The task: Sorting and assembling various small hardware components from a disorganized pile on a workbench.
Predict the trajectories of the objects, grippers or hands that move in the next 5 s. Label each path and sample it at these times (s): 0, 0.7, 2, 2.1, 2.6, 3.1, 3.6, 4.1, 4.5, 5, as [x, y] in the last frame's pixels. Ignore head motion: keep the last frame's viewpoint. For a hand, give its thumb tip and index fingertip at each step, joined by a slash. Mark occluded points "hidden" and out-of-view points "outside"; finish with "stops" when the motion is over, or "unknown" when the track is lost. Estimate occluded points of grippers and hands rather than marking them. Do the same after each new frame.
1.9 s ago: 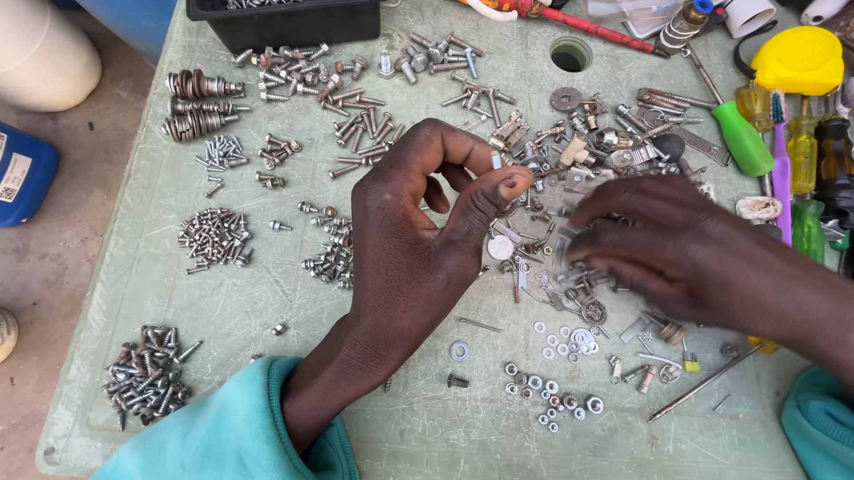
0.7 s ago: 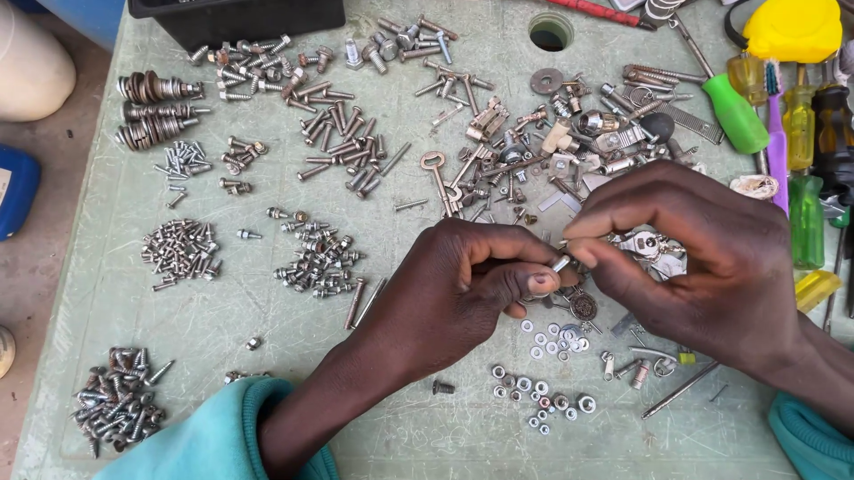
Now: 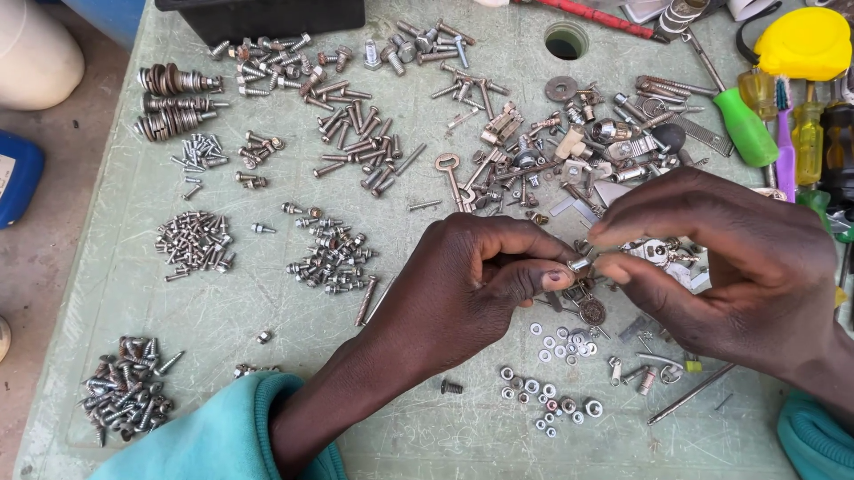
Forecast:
silver bolt with stacked washers: [578, 265] [589, 282] [542, 233] [544, 233] [548, 237] [554, 249] [530, 214] [447, 132] [429, 121] [409, 105]
left hand: [569, 276]/[579, 276] [590, 291]/[587, 288] [537, 233]/[552, 239] [538, 232]/[551, 240] [544, 237]/[552, 247] [554, 261]/[551, 256] [528, 225]/[534, 227] [459, 146]/[462, 151] [434, 141]/[437, 139] [418, 122]/[414, 123]
right hand: [596, 262]/[598, 235] [598, 294]/[591, 263] [677, 224]/[630, 217] [677, 232]/[597, 214] [693, 208]/[617, 185] [634, 228]/[623, 205] [637, 252]/[609, 232] [580, 244]/[540, 204] [524, 237]/[470, 209] [547, 244]/[478, 217]

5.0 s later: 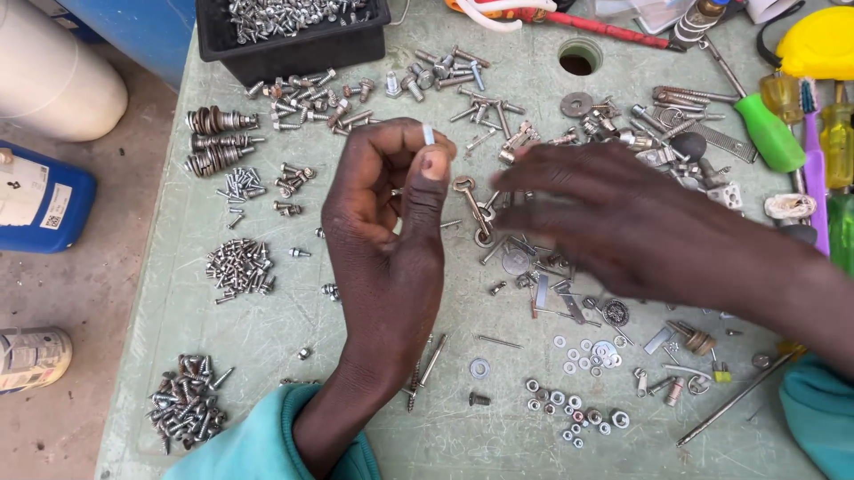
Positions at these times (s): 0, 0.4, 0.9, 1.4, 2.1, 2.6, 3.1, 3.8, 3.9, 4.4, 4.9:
silver bolt with stacked washers: [428, 137] [425, 134] [438, 141] [444, 147] [453, 151] [457, 148] [466, 152] [476, 158] stops
silver coin: [516, 261] [516, 261] [516, 261] [516, 261] [516, 261] [516, 259] [522, 259] [566, 260] stops
skeleton key: [471, 201] [498, 215] hidden hidden hidden hidden hidden [582, 194] stops
left hand: [437, 152]/[433, 153] [434, 149]/[433, 153] [450, 157]/[441, 162] [453, 162]/[449, 165] [463, 168]/[455, 167] [465, 166]/[457, 163] [474, 167]/[465, 166] [484, 176]/[472, 169] [486, 175]/[476, 175] stops
right hand: [567, 254]/[498, 231] [545, 248]/[514, 218] [519, 303]/[494, 239] [569, 207]/[528, 181] [617, 157]/[606, 155] [552, 307]/[535, 288] [559, 318]/[524, 291] [618, 287]/[614, 289] [617, 294]/[618, 286] [576, 289]/[591, 279] [563, 292]/[567, 289]

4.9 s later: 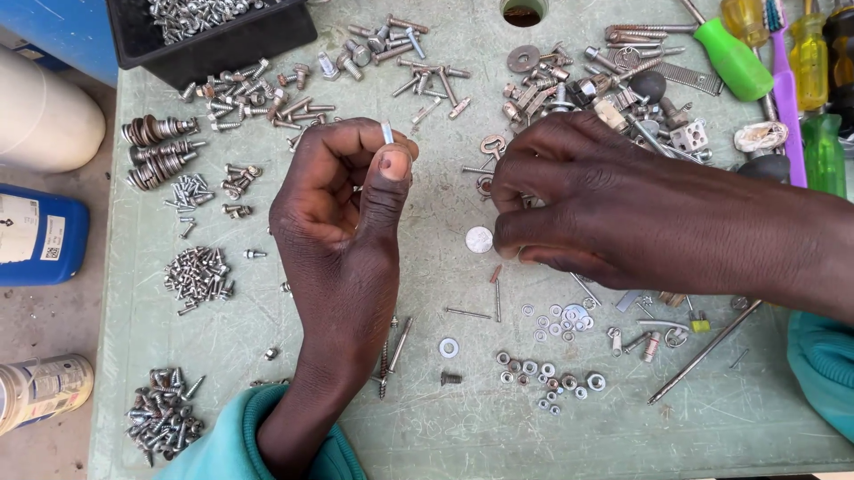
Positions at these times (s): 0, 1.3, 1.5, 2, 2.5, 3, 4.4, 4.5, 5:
silver bolt with stacked washers: [387, 135] [393, 135] [396, 135] [397, 135] [398, 136] stops
short thin nail: [467, 313] [467, 313] [467, 313] [467, 313] [467, 313] [467, 313] [481, 280] [480, 283] [491, 274]
short thin nail: [498, 300] [498, 300] [498, 300] [498, 300] [498, 300] [498, 300] [506, 315] [502, 306] hidden
left hand: [397, 151]/[390, 150] [403, 153]/[393, 148] [405, 152]/[399, 155] [407, 153]/[396, 147] [407, 152]/[400, 149] [411, 151]/[403, 152] stops
right hand: [512, 263]/[519, 259] [599, 278]/[577, 240] [601, 229]/[597, 227] [542, 286]/[554, 255] [585, 255]/[602, 242] [580, 269]/[608, 260] [512, 312]/[529, 304] [510, 308]/[527, 295] [501, 269]/[525, 255]

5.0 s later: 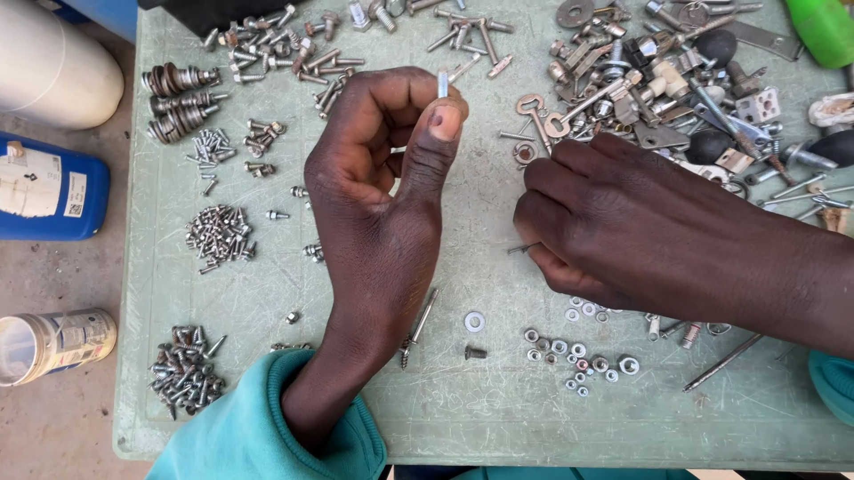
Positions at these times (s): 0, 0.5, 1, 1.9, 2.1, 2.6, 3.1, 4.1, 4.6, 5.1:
silver bolt with stacked washers: [443, 87] [450, 92] [482, 114] [567, 211] [556, 201] [548, 213] [552, 229] [568, 243] [572, 242] [573, 252]
bolt stacked with rusty washers: [717, 275] [717, 275] [717, 275] [754, 252] [783, 236] [776, 237] [706, 232] hidden hidden hidden
left hand: [447, 109]/[443, 111] [463, 106]/[449, 109] [493, 129]/[484, 131] [568, 223]/[569, 220] [553, 207]/[563, 207] [540, 215]/[552, 222] [558, 219]/[565, 240] [559, 246]/[570, 249] [564, 232]/[580, 248] [577, 229]/[583, 228]
right hand: [530, 243]/[558, 230] [624, 163]/[657, 154] [676, 226]/[663, 194] [782, 277]/[746, 238] [831, 242]/[774, 219] [810, 241]/[765, 219] [707, 272]/[701, 233] outside/[807, 329] [841, 287]/[799, 269] [597, 295]/[588, 258]

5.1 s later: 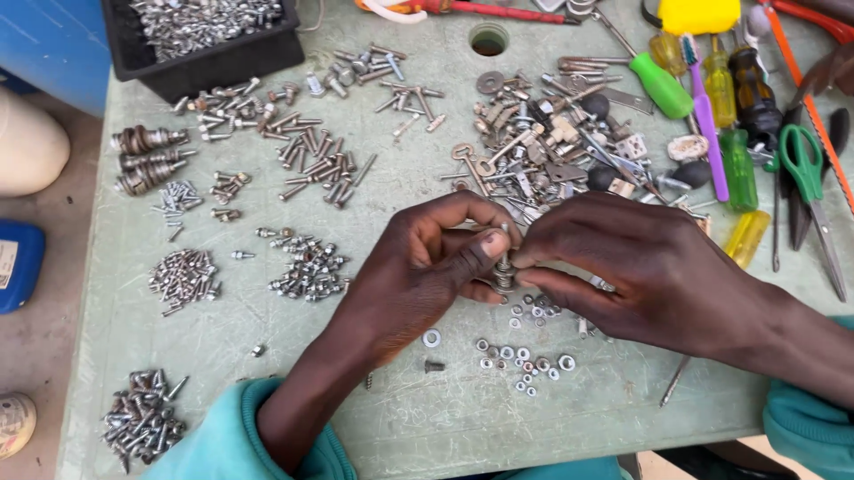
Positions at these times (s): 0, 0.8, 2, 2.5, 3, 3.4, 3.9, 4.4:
silver bolt with stacked washers: [504, 260] [524, 255] [484, 215] [489, 219] [495, 222] [466, 194] [444, 174] [449, 174]
large metal ring washer: hidden [607, 199] [541, 292] stops
left hand: [505, 241]/[510, 241] [525, 272]/[541, 256] [486, 221]/[495, 214] [495, 226]/[501, 219] [496, 226]/[506, 230] [465, 189]/[485, 192] [445, 175]/[454, 176] [453, 180]/[462, 184]
right hand: [525, 290]/[514, 261] [608, 205]/[630, 196] [587, 294]/[563, 300] [624, 331]/[581, 321] [679, 248]/[654, 240] [653, 195]/[626, 180] [591, 167]/[554, 150] [624, 142]/[507, 143]

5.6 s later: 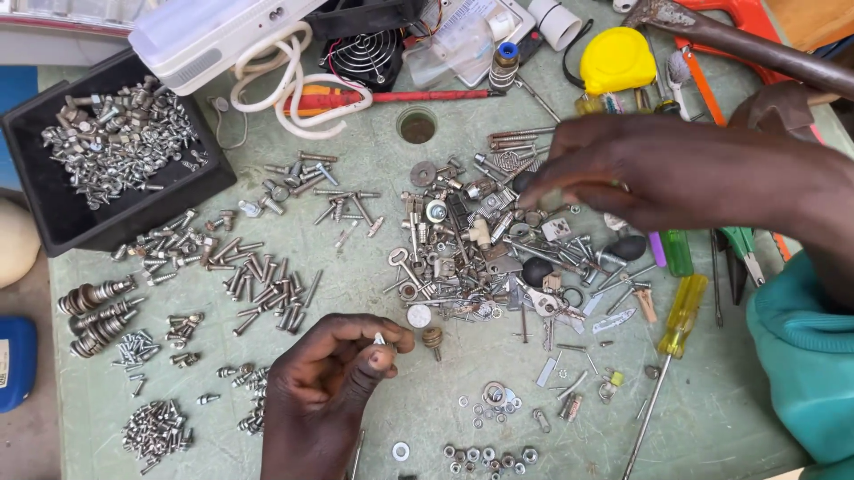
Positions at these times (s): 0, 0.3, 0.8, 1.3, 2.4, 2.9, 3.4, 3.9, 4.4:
long steel nail: hidden hidden hidden hidden [481, 367] [473, 382] stops
left hand: [389, 348]/[394, 340] [365, 335]/[397, 330] [388, 356]/[382, 342] [390, 360]/[387, 349] [374, 345]/[397, 339] stops
right hand: [571, 194]/[519, 205] [574, 179]/[540, 172] [603, 190]/[563, 171] [626, 212]/[595, 197] [501, 395]/[495, 380] [617, 261]/[604, 236] [703, 383]/[668, 378] [675, 424]/[660, 388] [658, 425]/[648, 404]

